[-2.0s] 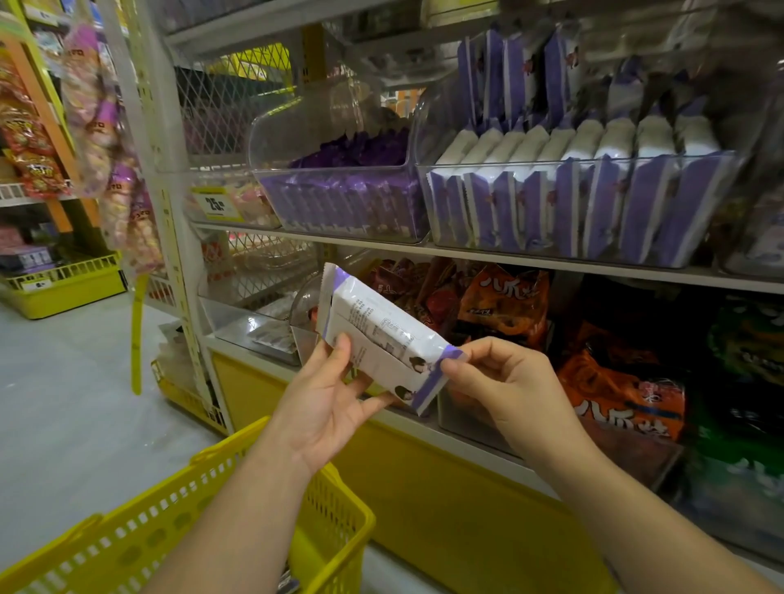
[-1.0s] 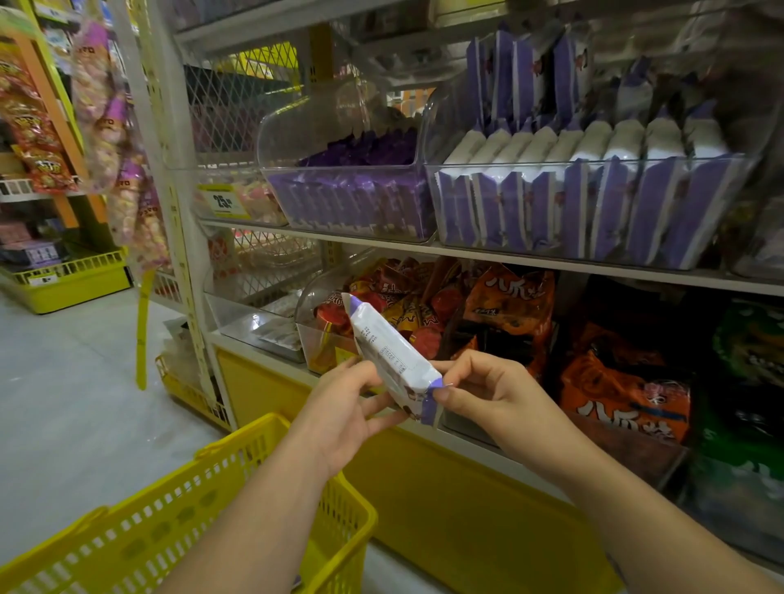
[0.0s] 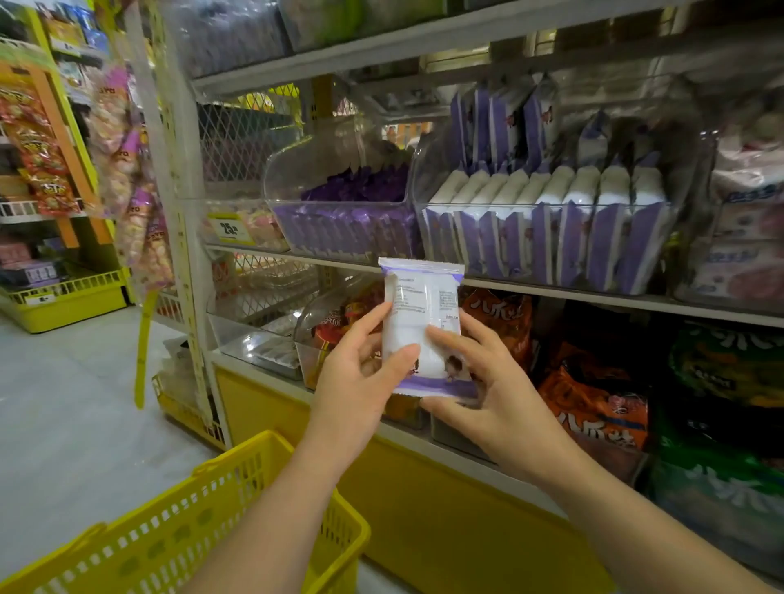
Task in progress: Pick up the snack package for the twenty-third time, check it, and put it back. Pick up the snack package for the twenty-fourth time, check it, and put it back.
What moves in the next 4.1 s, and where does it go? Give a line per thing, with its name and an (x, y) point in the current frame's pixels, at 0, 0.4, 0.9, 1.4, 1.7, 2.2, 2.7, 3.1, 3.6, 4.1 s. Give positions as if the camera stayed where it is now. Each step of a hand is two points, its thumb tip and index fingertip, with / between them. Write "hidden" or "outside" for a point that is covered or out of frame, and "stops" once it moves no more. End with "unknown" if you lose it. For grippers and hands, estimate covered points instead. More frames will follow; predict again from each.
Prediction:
white and purple snack package: (424, 328) (532, 104) (573, 86) (582, 136) (589, 143) (589, 151) (605, 150) (600, 155) (602, 151) (603, 149)
white and purple snack package: hidden hidden hidden hidden hidden hidden hidden (633, 171) (633, 171) (642, 148)
left hand: (415, 346)/(392, 298) (530, 153)/(539, 77) (565, 92)/(584, 55) (598, 107)/(603, 85) (600, 118)/(604, 106) (578, 146)/(574, 156) (604, 140)/(618, 120) (595, 146)/(608, 125) (593, 143)/(606, 120) (598, 140)/(614, 120)
right hand: (419, 399)/(428, 319) (512, 230)/(538, 114) (608, 121)/(591, 125) (619, 140)/(621, 144) (624, 136)/(642, 126) (609, 141)/(612, 119) (619, 124)/(606, 113) (618, 151)/(614, 146) (621, 156)/(593, 140) (631, 125)/(633, 106)

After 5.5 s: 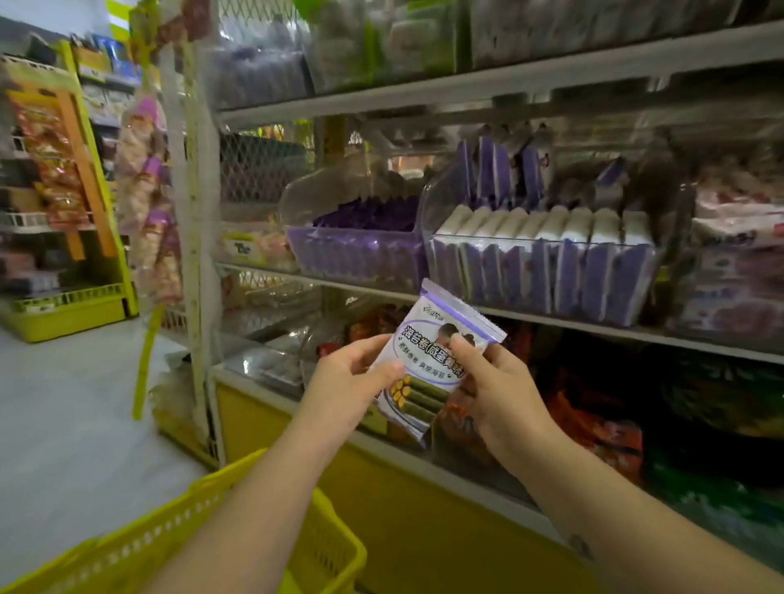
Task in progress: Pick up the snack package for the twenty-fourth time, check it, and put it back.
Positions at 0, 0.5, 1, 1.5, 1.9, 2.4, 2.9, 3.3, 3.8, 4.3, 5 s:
white and purple snack package: (431, 361) (421, 422) (429, 428) (423, 425) (419, 408) (424, 379) (413, 382) (402, 387) (404, 374) (374, 381) (414, 396)
left hand: (402, 363)/(404, 339) (410, 380)/(419, 382) (407, 376)/(427, 379) (383, 366)/(408, 374) (386, 376)/(411, 383) (402, 399)/(388, 363) (415, 401)/(418, 366) (409, 395)/(414, 368) (402, 381)/(381, 342) (381, 368)/(372, 354) (396, 380)/(380, 351)
right hand: (449, 340)/(440, 333) (439, 373)/(416, 381) (456, 374)/(427, 378) (448, 373)/(420, 383) (444, 413)/(416, 425) (445, 397)/(424, 402) (421, 415)/(406, 374) (404, 462)/(417, 364) (417, 422)/(422, 385) (424, 410)/(421, 413) (454, 368)/(409, 385)

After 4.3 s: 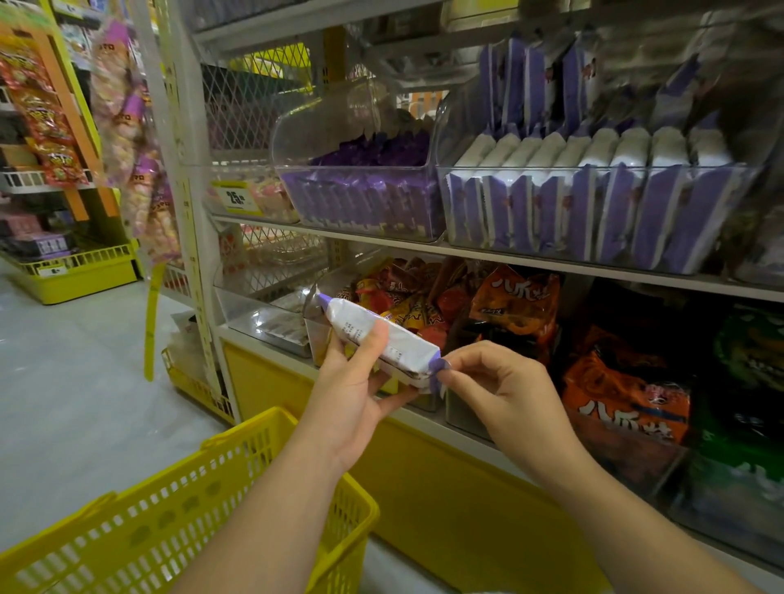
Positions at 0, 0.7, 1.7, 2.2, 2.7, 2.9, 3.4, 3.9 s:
white and purple snack package: (381, 343) (427, 358) (449, 358) (432, 371) (434, 372) (429, 379) (447, 368) (481, 267)
left hand: (389, 328)/(379, 313) (406, 342)/(388, 309) (441, 404)/(422, 324) (393, 358)/(415, 354) (412, 357)/(418, 343) (401, 346)/(417, 360) (436, 382)/(437, 332) (476, 296)/(434, 232)
right hand: (438, 374)/(434, 377) (473, 328)/(421, 346) (449, 357)/(432, 327) (436, 370)/(413, 339) (435, 375)/(414, 340) (430, 378)/(408, 347) (462, 351)/(434, 341) (506, 283)/(488, 267)

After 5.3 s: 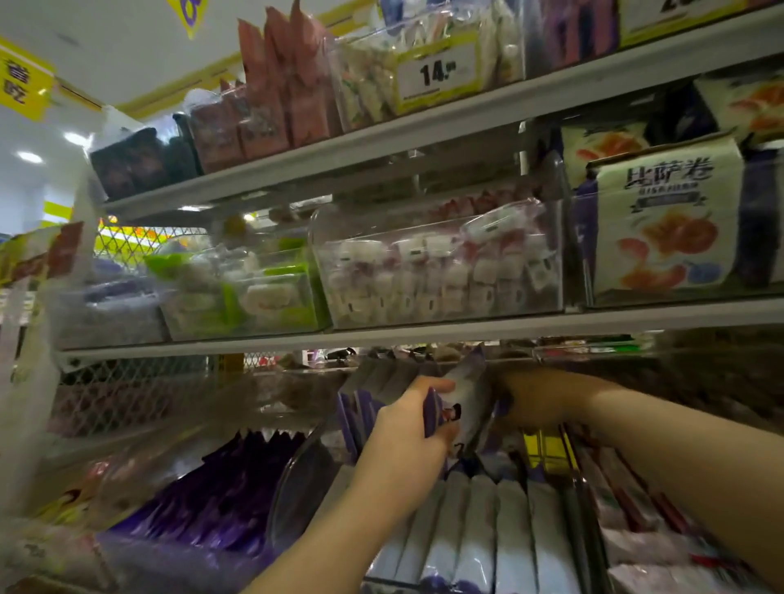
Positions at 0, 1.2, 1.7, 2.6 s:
white and purple snack package: (458, 407) (509, 446) hidden hidden
left hand: (454, 419)/(460, 395) (500, 455)/(513, 437) (518, 448)/(527, 441) (513, 426)/(516, 419)
right hand: (482, 437)/(473, 408) (513, 420)/(511, 425) (523, 401)/(528, 419) (526, 404)/(516, 411)

